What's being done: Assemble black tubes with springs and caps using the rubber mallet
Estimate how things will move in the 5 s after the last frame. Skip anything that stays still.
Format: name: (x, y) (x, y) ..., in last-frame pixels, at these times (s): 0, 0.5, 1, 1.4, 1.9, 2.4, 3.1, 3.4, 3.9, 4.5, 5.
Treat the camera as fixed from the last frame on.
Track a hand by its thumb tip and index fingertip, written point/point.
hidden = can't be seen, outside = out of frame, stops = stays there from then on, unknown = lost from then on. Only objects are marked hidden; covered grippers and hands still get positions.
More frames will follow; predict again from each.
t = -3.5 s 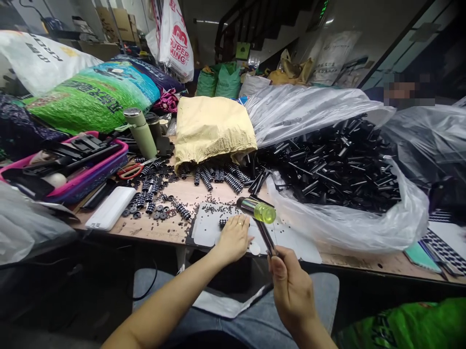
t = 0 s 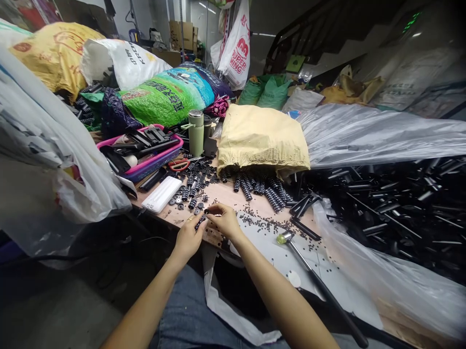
rubber mallet with yellow-green head: (317, 280) (317, 280) (317, 280) (317, 280) (317, 280) (317, 280) (317, 280) (317, 280) (317, 280) (317, 280) (349, 294)
black spring-like insert: (200, 222) (193, 222) (202, 221) (195, 224) (193, 221) (242, 231) (268, 232) (274, 233) (275, 252) (281, 253) (277, 250)
black tube: (306, 229) (306, 229) (306, 229) (306, 229) (306, 229) (306, 229) (297, 223) (283, 247) (277, 252) stops
left hand: (205, 221)/(205, 211) (199, 221)/(199, 210) (207, 222)/(208, 211) (202, 223)/(202, 209) (200, 219)/(201, 211) (247, 233)/(248, 220) (281, 235)/(275, 225) (293, 242)/(282, 240) (288, 233)/(287, 229) (285, 255)/(291, 237) (272, 254)/(286, 250)
right hand: (208, 214)/(207, 210) (204, 223)/(200, 216) (211, 210)/(207, 212) (204, 216)/(200, 218) (204, 205)/(204, 207) (254, 220)/(251, 223) (300, 239)/(298, 237) (276, 273)/(292, 225) (271, 275)/(288, 228) (281, 261)/(290, 234) (342, 297)/(333, 304)

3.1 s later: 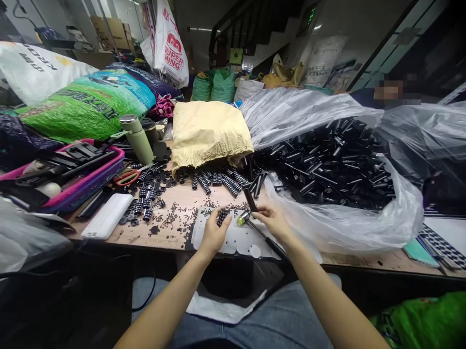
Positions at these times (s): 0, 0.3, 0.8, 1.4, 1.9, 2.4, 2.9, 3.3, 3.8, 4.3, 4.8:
rubber mallet with yellow-green head: (267, 239) (267, 239) (267, 239) (267, 239) (285, 247) (249, 262) (271, 241) (275, 254) stops
black spring-like insert: (221, 218) (226, 217) (228, 234) (238, 233) (237, 231) (234, 253) (231, 280) hidden hidden hidden hidden
black tube: (250, 202) (238, 227) (233, 234) (240, 233) (239, 231) (235, 252) (231, 277) hidden hidden hidden hidden
black spring-like insert: hidden hidden hidden hidden hidden hidden hidden hidden (230, 200) (224, 211) (224, 229)
black tube: hidden hidden hidden hidden hidden hidden hidden (256, 185) (244, 213) (234, 211) (229, 227)
left hand: (231, 217)/(227, 210) (240, 220)/(234, 221) (235, 213)/(237, 210) (241, 233)/(244, 216) (232, 236)/(243, 228) (250, 248)/(250, 227) (211, 189)/(212, 183) (206, 190)/(213, 191) (232, 206)/(234, 205) (233, 209)/(233, 208) (229, 206)/(233, 210)
right hand: (252, 215)/(251, 213) (231, 252)/(237, 206) (226, 256)/(233, 210) (239, 240)/(242, 214) (284, 251)/(282, 259) (248, 260)/(251, 271) (271, 238)/(274, 241) (253, 191)/(253, 187) (255, 212)/(249, 214) (228, 227)/(235, 194) (224, 250)/(232, 206)

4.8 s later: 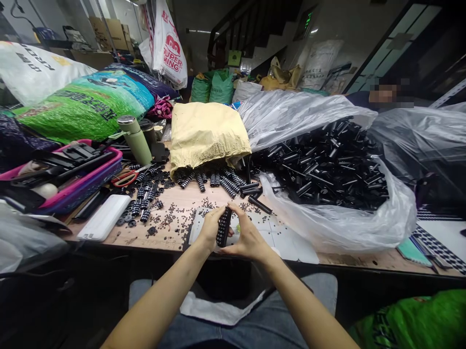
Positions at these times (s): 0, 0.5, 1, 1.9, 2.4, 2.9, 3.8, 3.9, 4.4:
black spring-like insert: (221, 229) (223, 217) (231, 231) (229, 215) (217, 216) (212, 213) (231, 237) (229, 228) (228, 239)
black tube: (226, 227) (230, 212) (234, 228) (232, 214) (219, 214) (215, 211) (237, 232) (242, 228) (232, 238)
left hand: (226, 206)/(231, 210) (234, 220)/(233, 207) (232, 227)/(237, 216) (228, 217)/(230, 209) (222, 217)/(223, 206) (219, 213)/(217, 201) (236, 238)/(238, 232) (233, 229)/(235, 222) (234, 215)/(239, 220)
right hand: (222, 250)/(230, 206) (230, 235)/(236, 206) (235, 219)/(221, 231) (238, 219)/(240, 213) (229, 263)/(229, 262) (213, 269)/(217, 269) (246, 224)/(232, 230) (237, 238)/(239, 218) (231, 256)/(234, 213)

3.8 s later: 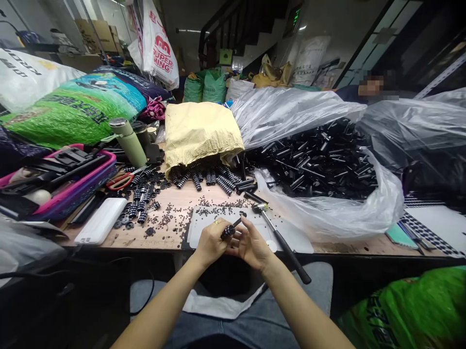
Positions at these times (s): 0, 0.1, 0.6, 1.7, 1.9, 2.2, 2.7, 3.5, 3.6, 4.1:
rubber mallet with yellow-green head: (281, 239) (281, 239) (281, 239) (266, 235) (240, 251) (259, 231) (256, 242) (264, 236) stops
black tube: (233, 227) (238, 223) (229, 233) (226, 227) (226, 230) (226, 234) (224, 226) hidden hidden hidden
left hand: (233, 233)/(234, 228) (229, 224)/(231, 218) (230, 211)/(235, 215) (246, 244)/(242, 222) (245, 241)/(245, 221) (248, 241)/(251, 228) (254, 246)/(249, 218) (205, 178)/(204, 173) (201, 184)/(206, 180) (200, 185)/(206, 184)
right hand: (241, 219)/(228, 226) (233, 233)/(235, 213) (229, 250)/(230, 209) (265, 247)/(263, 256) (240, 250)/(243, 260) (262, 236)/(263, 249) (252, 249)/(249, 256) (265, 217)/(264, 217) (264, 204)/(259, 201) (250, 205)/(250, 201)

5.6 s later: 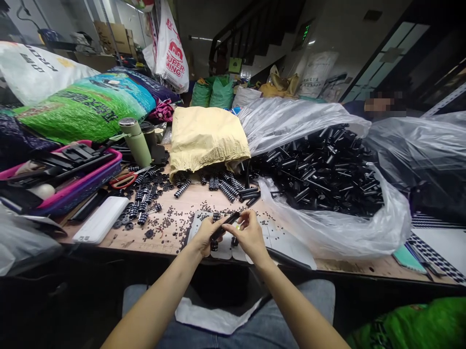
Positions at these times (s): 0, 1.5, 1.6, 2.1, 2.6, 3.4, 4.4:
rubber mallet with yellow-green head: (272, 252) (272, 252) (272, 252) (263, 250) (263, 254) (259, 248) hidden
black spring-like insert: (215, 242) (222, 239) (222, 239) (225, 232) (228, 234) hidden hidden
black tube: (226, 225) (226, 237) (226, 237) (227, 230) (230, 233) hidden hidden
black spring-like insert: (182, 188) (182, 188) (182, 188) (182, 188) (182, 188) hidden (224, 220)
left hand: (229, 216)/(224, 224) (229, 211)/(231, 221) (229, 212)/(232, 222) (220, 236)/(230, 228) (229, 240)/(235, 229) (196, 189)/(193, 182) (236, 221)/(231, 222)
right hand: (226, 225)/(240, 218) (222, 257)/(228, 214) (222, 257)/(228, 215) (253, 249)/(258, 240) (263, 252)/(265, 265) (260, 240)/(264, 245) (231, 236)/(234, 203)

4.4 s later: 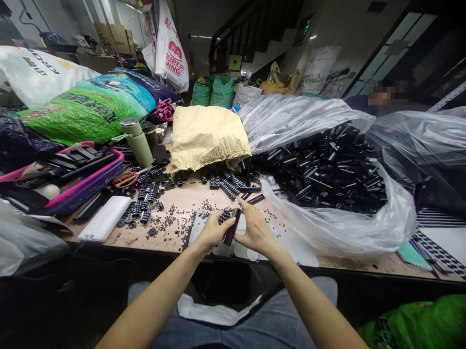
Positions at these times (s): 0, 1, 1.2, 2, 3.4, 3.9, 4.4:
black spring-like insert: (225, 217) (216, 218) (214, 228) (223, 240) (223, 226) stops
black tube: (233, 227) (220, 245) (235, 234) (228, 237) (226, 223) stops
left hand: (237, 218)/(233, 220) (229, 221)/(223, 215) (220, 212)/(221, 211) (229, 215)/(234, 218) (224, 230)/(228, 220) stops
right hand: (232, 234)/(236, 200) (216, 265)/(226, 218) (230, 249)/(239, 216) (225, 256)/(230, 214) unknown

